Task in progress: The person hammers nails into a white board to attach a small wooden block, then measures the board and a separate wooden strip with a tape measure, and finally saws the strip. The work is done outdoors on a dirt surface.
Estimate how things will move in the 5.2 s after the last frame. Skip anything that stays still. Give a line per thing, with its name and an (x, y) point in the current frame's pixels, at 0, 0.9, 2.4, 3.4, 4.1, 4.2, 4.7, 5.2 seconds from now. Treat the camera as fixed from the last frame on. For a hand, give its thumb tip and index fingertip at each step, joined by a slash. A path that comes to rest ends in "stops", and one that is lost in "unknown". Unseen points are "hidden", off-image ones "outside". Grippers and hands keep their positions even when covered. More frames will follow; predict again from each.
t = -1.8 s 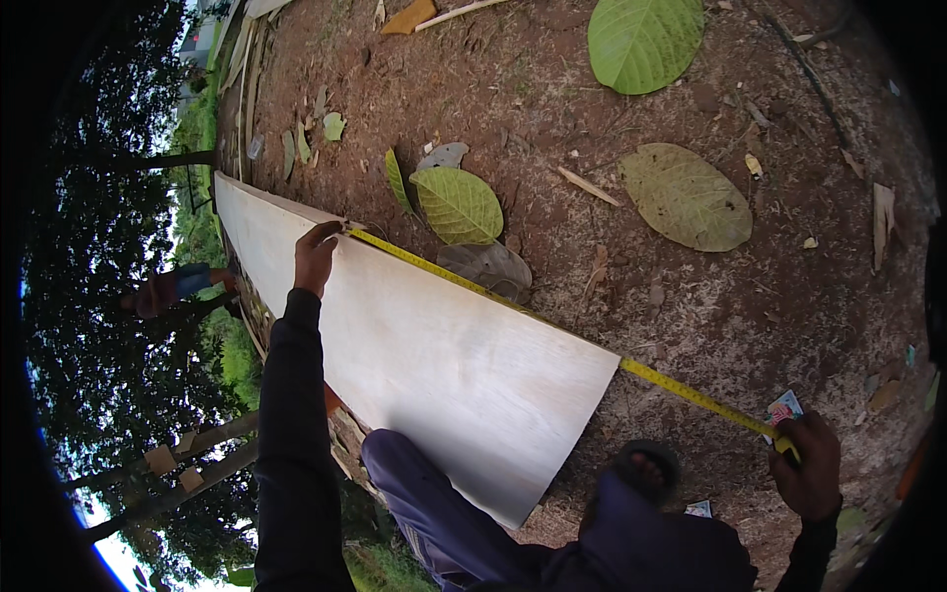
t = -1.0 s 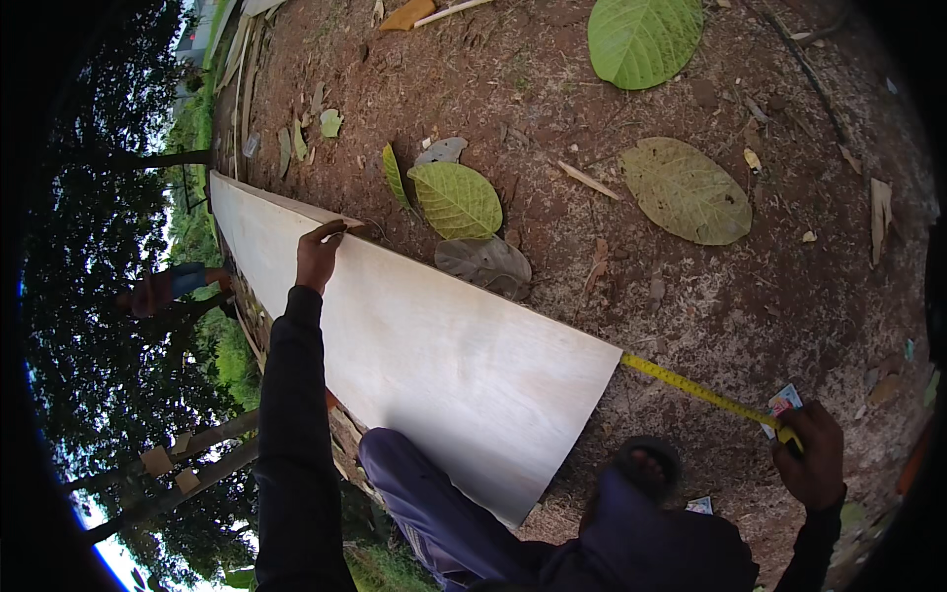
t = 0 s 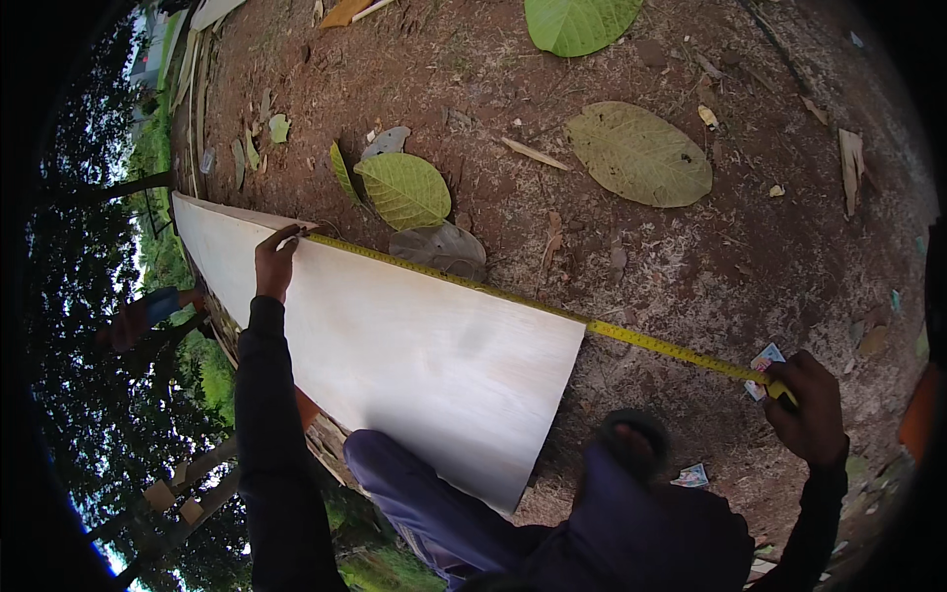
yellow and black tape measure: (781, 392) (795, 389) (799, 393) (809, 370) (650, 408) (599, 432) (588, 568) (492, 532)
left hand: (293, 239)/(297, 226) (292, 239)/(296, 225) (291, 239)/(295, 225) (287, 300)/(280, 287) (331, 389)/(322, 369) (326, 373)/(317, 354) (293, 331)/(284, 308) (286, 306)/(282, 286)
right hand: (775, 405)/(775, 373) (786, 401)/(787, 369) (788, 405)/(790, 372) (799, 388)/(800, 346) (635, 418)/(652, 343) (586, 438)/(598, 391) (581, 565)/(602, 564) (488, 527)/(500, 532)

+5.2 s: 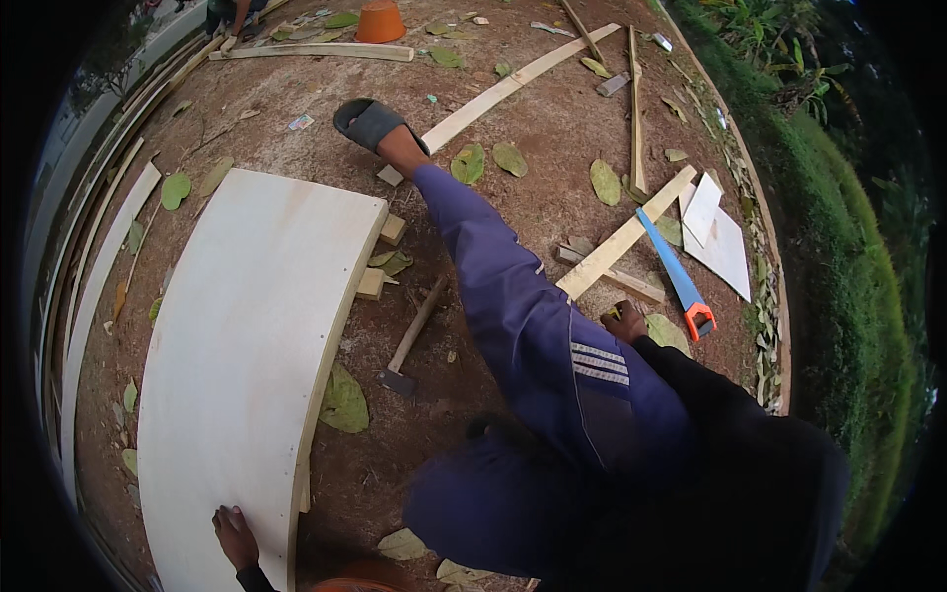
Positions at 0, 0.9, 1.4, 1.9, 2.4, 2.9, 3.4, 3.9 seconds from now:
yellow and black tape measure: (616, 314) (633, 271) (624, 296) (641, 236) (638, 238) (622, 235) stops
long thick wooden strip: (627, 234) (627, 234) (627, 234) (627, 234) (623, 239) (591, 267) (595, 258) (596, 258)
left hand: (234, 511)/(222, 509) (586, 281)/(579, 282) (609, 307)/(605, 310) (539, 306)/(532, 315) (540, 307)/(535, 310) (433, 379)/(430, 379) (432, 359)/(414, 358) (572, 276)/(566, 264)
right hand: (602, 317)/(618, 308) (630, 288)/(617, 263) (625, 307)/(609, 291) (638, 245)/(634, 234) (634, 245)/(631, 235) (619, 243)/(615, 235) stops

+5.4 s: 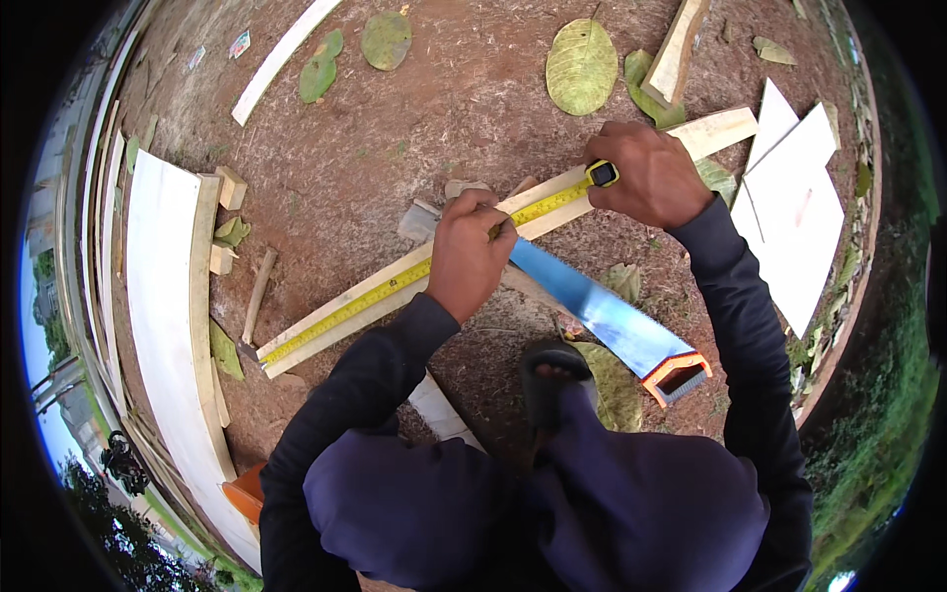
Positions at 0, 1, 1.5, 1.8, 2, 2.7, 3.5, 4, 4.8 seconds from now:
yellow and black tape measure: (601, 175) (622, 168) (622, 168) (622, 168) (622, 168) (622, 168) (622, 168) (427, 242) (434, 239)
long thick wooden strip: (513, 221) (522, 208) (518, 212) (512, 219) (508, 229) (377, 263) (335, 265) (348, 251) (324, 261)
hand saw with orange handle: (607, 315) (596, 300) (733, 266) (696, 283) (344, 340) stops
left hand: (509, 228)/(505, 220) (502, 214)/(487, 197) (506, 218)/(489, 208) (510, 223)/(487, 211) (520, 233)/(490, 211) (395, 269)/(375, 243) (319, 267)/(310, 253) (323, 259)/(313, 240) (306, 281)/(288, 269)
right hand: (599, 191)/(598, 165) (610, 301)/(616, 284) (739, 230)/(733, 234) (707, 192)/(735, 160) (673, 179)/(682, 120) (605, 233)/(594, 189) (500, 275)/(494, 220) (372, 282)/(359, 247) (337, 265)/(357, 247)

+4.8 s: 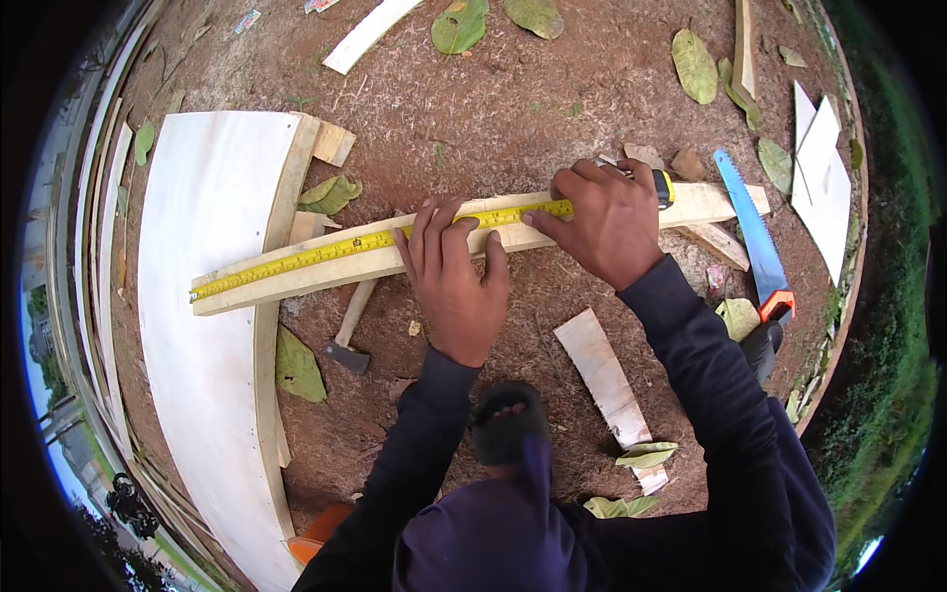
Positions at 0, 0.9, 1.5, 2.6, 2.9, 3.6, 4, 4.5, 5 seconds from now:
yellow and black tape measure: (656, 189) (657, 188) (658, 189) (651, 186) (651, 184) (652, 179) (637, 365) stops
long thick wooden strip: (488, 226) (490, 227) (492, 227) (526, 222) (533, 218) (534, 213) (544, 215) (552, 211) (486, 232)
left hand: (490, 241)/(475, 222) (502, 236)/(449, 210) (492, 255)/(427, 244) (489, 228)/(432, 170) (479, 220)/(434, 150) (496, 218)/(454, 175) (499, 210)/(473, 222) (494, 209)/(471, 222) (522, 216)/(485, 227)
right hand: (538, 219)/(564, 199) (537, 221)/(567, 200) (537, 221)/(567, 200) (559, 218)/(565, 203) (582, 198)/(588, 184) (621, 167)/(657, 148) (614, 359)/(643, 355) (740, 321)/(752, 308) (757, 320)/(763, 315)

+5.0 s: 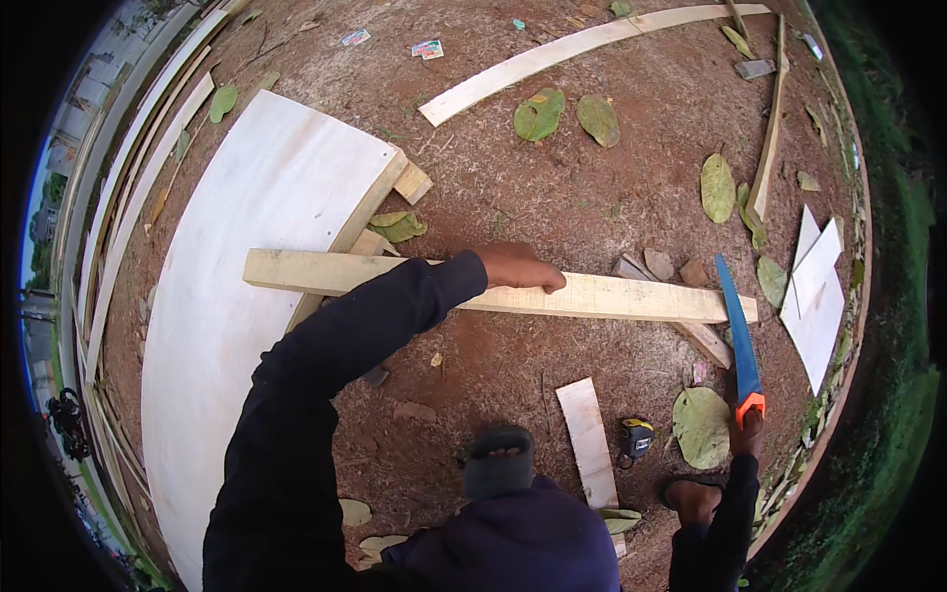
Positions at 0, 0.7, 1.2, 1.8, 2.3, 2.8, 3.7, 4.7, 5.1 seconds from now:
long thick wooden strip: (525, 293) (407, 169) (380, 154) (408, 131) (412, 142) (426, 120) (428, 129) (420, 124) (417, 129)
hand saw with orange handle: (741, 343) (720, 257) (565, 225) (615, 102) (516, 82) (488, 104) (478, 103) stops
left hand: (557, 287)/(524, 290) (403, 166)/(389, 183) (389, 140)/(372, 151) (425, 111)/(408, 133) (432, 114)/(411, 137) (420, 119)/(403, 141) (419, 123)/(407, 141) (412, 115)/(404, 135) (411, 118)/(406, 137)
right hand: (735, 418)/(742, 413) (729, 369)/(718, 362) (626, 324)/(621, 327) (725, 104)/(713, 141) (605, 147)/(602, 138) (593, 198)/(586, 179) (557, 180)/(553, 162) (528, 163)/(514, 133) (514, 146)/(501, 119)

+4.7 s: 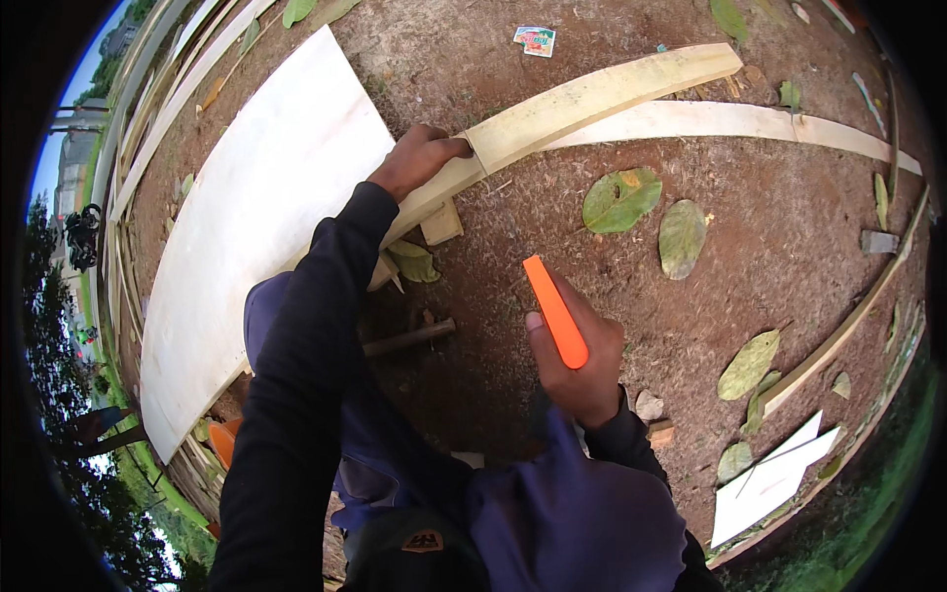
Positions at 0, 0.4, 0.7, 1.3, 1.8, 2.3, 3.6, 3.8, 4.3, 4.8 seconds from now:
hand saw with orange handle: (518, 237) (512, 234) (497, 197) (496, 188) (514, 214) (501, 190) (487, 165) (486, 165) (509, 215) (486, 170)
left hand: (466, 145)/(456, 153) (464, 147)/(458, 155) (467, 146)/(465, 154) (470, 148)/(466, 151) (468, 143)/(471, 145) (470, 146)/(471, 149) (439, 145)/(444, 135) (470, 182)/(441, 132) (472, 186)/(441, 154) (471, 184)/(439, 156)
right hand: (535, 329)/(546, 275) (530, 303)/(538, 253) (525, 286)/(529, 238) (524, 280)/(533, 231) (535, 282)/(542, 238) (527, 267)/(532, 222) (521, 238)/(525, 206) (518, 240)/(523, 205) (540, 308)/(549, 261) (517, 263)/(523, 218)

